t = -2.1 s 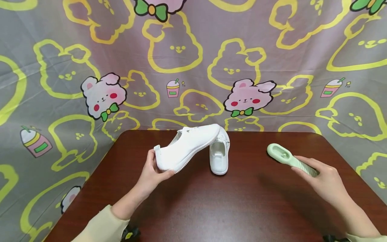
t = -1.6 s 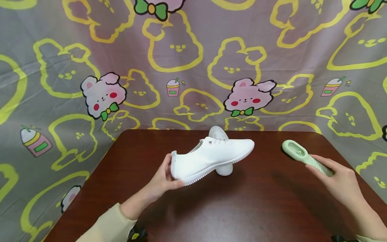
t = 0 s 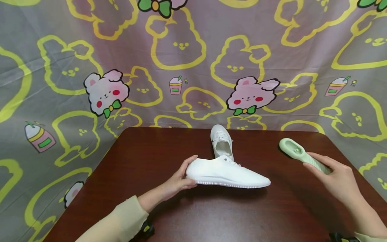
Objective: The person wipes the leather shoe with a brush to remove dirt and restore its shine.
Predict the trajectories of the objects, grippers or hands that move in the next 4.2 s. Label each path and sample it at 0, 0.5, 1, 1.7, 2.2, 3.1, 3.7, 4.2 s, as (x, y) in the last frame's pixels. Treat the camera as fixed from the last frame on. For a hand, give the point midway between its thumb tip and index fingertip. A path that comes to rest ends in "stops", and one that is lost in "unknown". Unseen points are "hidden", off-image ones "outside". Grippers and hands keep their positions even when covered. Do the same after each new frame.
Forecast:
white leather shoe: (225, 173) (225, 177) (225, 177) (221, 182) (223, 174) (220, 179) (221, 180) (221, 167)
light green shoe brush: (303, 155) (286, 154) (253, 157) (215, 168) (202, 177) (212, 162) (218, 167) (216, 179)
right hand: (308, 159) (291, 157) (256, 161) (219, 171) (206, 178) (215, 165) (221, 170) (222, 179)

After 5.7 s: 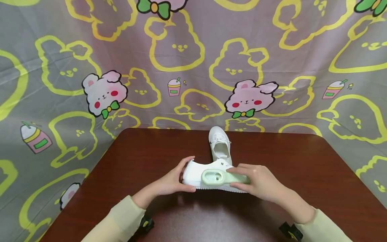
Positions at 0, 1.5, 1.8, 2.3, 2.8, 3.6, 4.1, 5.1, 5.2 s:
white leather shoe: (220, 171) (219, 170) (222, 177) (212, 175) (213, 175) (214, 174) (218, 177) stops
light green shoe brush: (225, 177) (233, 179) (248, 161) (237, 176) (240, 176) (241, 182) (256, 167) (252, 181) (249, 188)
right hand: (228, 179) (238, 180) (249, 166) (240, 177) (244, 178) (245, 184) (259, 173) (256, 184) (253, 190)

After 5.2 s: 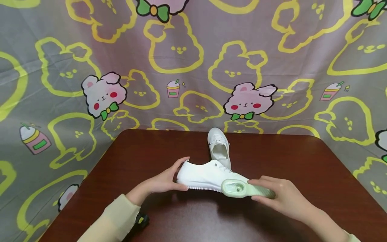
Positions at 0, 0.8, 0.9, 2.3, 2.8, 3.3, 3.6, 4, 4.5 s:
white leather shoe: (215, 176) (216, 176) (216, 176) (216, 176) (217, 177) (216, 177) (216, 179) (211, 182) (210, 185)
light green shoe brush: (247, 190) (249, 190) (250, 188) (271, 189) (273, 183) (277, 188) (285, 180) (273, 176) (271, 174)
left hand: (188, 172) (188, 172) (188, 172) (189, 172) (189, 173) (188, 172) (188, 175) (182, 178) (179, 184)
right hand: (251, 191) (254, 191) (254, 190) (275, 191) (277, 187) (281, 191) (288, 185) (277, 180) (275, 178)

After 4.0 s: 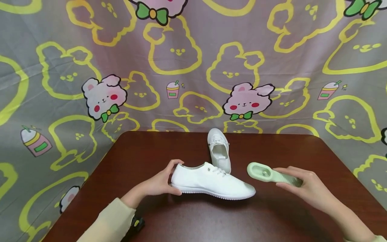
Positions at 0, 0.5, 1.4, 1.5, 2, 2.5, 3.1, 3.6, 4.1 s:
white leather shoe: (211, 182) (210, 184) (212, 194) stops
light green shoe brush: (272, 175) (270, 173) (270, 174) (270, 174) (264, 179) (252, 188) (249, 196) (260, 185) (260, 193)
left hand: (182, 178) (179, 185) (180, 190) (179, 189) (180, 184) stops
right hand: (276, 179) (274, 177) (273, 177) (273, 178) (266, 182) (255, 191) (253, 198) (263, 189) (264, 195)

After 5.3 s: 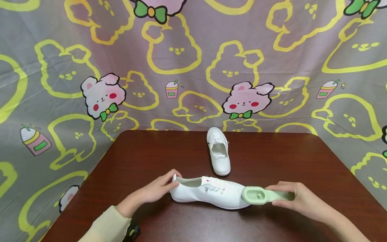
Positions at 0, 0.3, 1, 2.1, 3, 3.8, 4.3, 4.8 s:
light green shoe brush: (266, 196) (267, 199) (261, 189) (256, 176) (260, 185) (271, 182) (269, 176) (270, 176)
left hand: (180, 182) (180, 182) (180, 182) (180, 182) (180, 183) (180, 182) (180, 181) (181, 174)
right hand: (269, 197) (270, 202) (265, 191) (258, 179) (263, 188) (274, 185) (273, 180) (274, 180)

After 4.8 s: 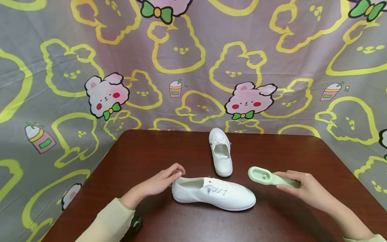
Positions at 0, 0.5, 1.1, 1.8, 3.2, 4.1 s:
white leather shoe: (213, 194) (213, 193) (213, 194) (218, 200) (216, 183) (216, 184)
left hand: (183, 174) (185, 179) (184, 186) (185, 192) (187, 173) (189, 176)

